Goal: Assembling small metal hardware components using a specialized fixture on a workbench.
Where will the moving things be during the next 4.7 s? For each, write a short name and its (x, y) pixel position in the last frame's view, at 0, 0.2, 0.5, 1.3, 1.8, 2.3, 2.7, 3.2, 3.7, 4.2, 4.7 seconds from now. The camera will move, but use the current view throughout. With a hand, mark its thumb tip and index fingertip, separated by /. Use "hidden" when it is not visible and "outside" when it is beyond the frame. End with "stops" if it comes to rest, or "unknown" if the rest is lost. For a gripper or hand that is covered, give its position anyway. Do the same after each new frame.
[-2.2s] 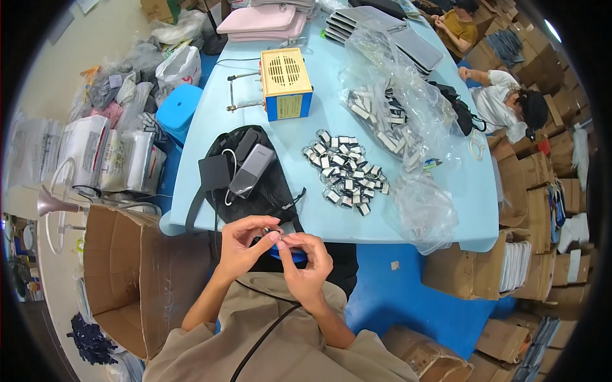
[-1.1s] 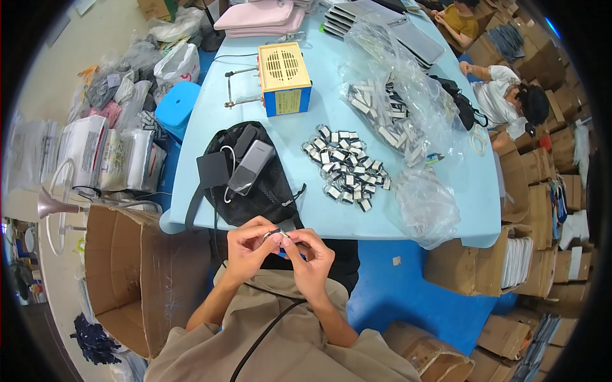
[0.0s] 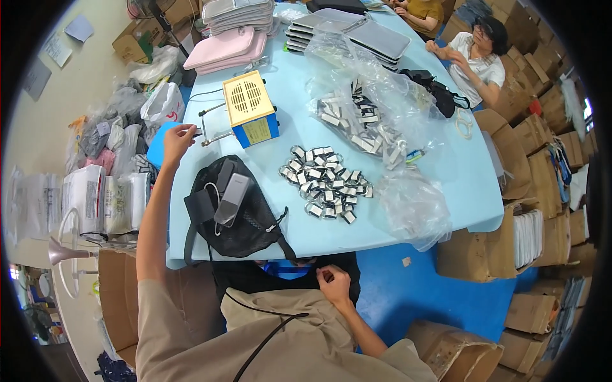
black and white strap tab: hidden hidden hidden hidden hidden hidden (359, 117) (310, 273) (291, 286) (289, 279) (290, 267)
metal D-ring: hidden hidden hidden hidden hidden hidden hidden hidden hidden (305, 271) (300, 259)
left hand: (195, 127)/(194, 128) (196, 129)/(196, 130) (191, 126)/(189, 126) (291, 166)/(292, 154) (375, 128)/(377, 125) (361, 123)/(359, 116) (357, 121)/(355, 120) (307, 282)/(309, 278) (284, 289)/(289, 285) (276, 278)/(285, 272) (279, 269)/(285, 260)
right hand: (318, 270)/(321, 272) (319, 270)/(322, 271) (319, 269)/(322, 271) (293, 353)/(292, 352) outside (409, 251)/(411, 247) (394, 205)/(396, 199) (401, 195)/(403, 191) (415, 203)/(417, 199) (315, 279)/(318, 266) (311, 259)/(305, 248)

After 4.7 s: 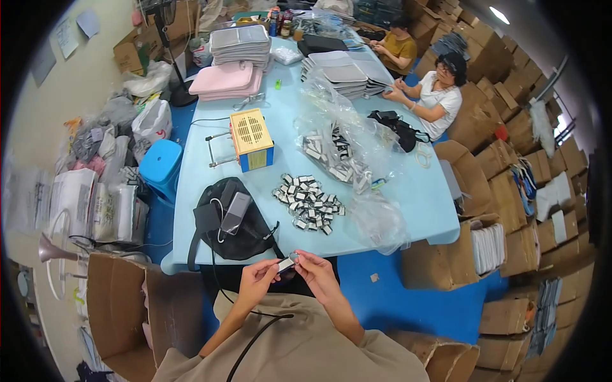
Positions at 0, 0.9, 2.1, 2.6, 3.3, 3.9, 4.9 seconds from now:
black and white strap tab: (285, 265) (301, 262) (283, 251) (278, 257) (273, 266) (279, 255) (279, 256)
metal D-ring: (293, 258) (308, 258) (276, 253) (274, 257) (268, 266) hidden hidden
left hand: (276, 266)/(280, 260) (292, 264)/(297, 259) (270, 256)/(275, 251) (275, 264)/(276, 254) (276, 268)/(270, 262) (277, 260)/(277, 253) (279, 260)/(282, 254)
right hand: (302, 257)/(296, 250) (314, 257)/(309, 251) (283, 253)/(284, 249) (283, 260)/(279, 251) (274, 267)/(274, 256) (285, 260)/(284, 254) (288, 259)/(286, 252)

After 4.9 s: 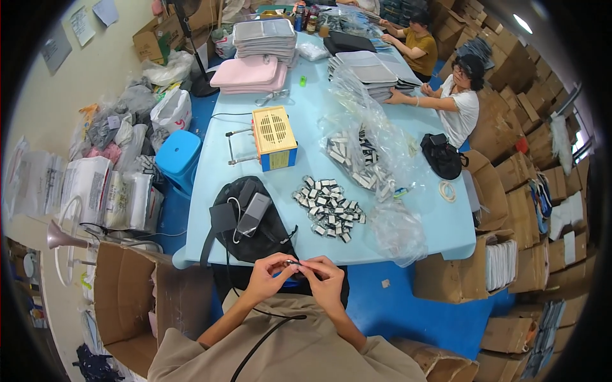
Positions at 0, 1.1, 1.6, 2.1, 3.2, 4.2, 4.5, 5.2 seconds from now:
black and white strap tab: (294, 264) (218, 152) (222, 151) (224, 151) (223, 149) (224, 149) (223, 147) (215, 161)
left hand: (294, 268)/(297, 262) (220, 148)/(219, 151) (222, 146)/(222, 150) (224, 148)/(225, 152) (224, 148)/(226, 150) (225, 148)/(225, 150) (224, 146)/(224, 149) (217, 164)/(219, 162)
right hand: (302, 267)/(302, 260) (331, 291)/(331, 289) (332, 287)/(331, 285) (333, 286)/(333, 284) stops

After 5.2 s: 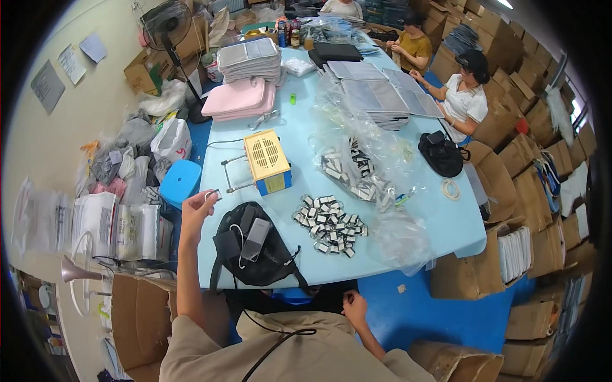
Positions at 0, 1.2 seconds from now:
black and white strap tab: (212, 193) (269, 255)
metal D-ring: (218, 196) (276, 258)
left hand: (214, 195)/(216, 193) (271, 260)/(274, 253)
right hand: (345, 296)/(345, 296) (279, 264)/(280, 257)

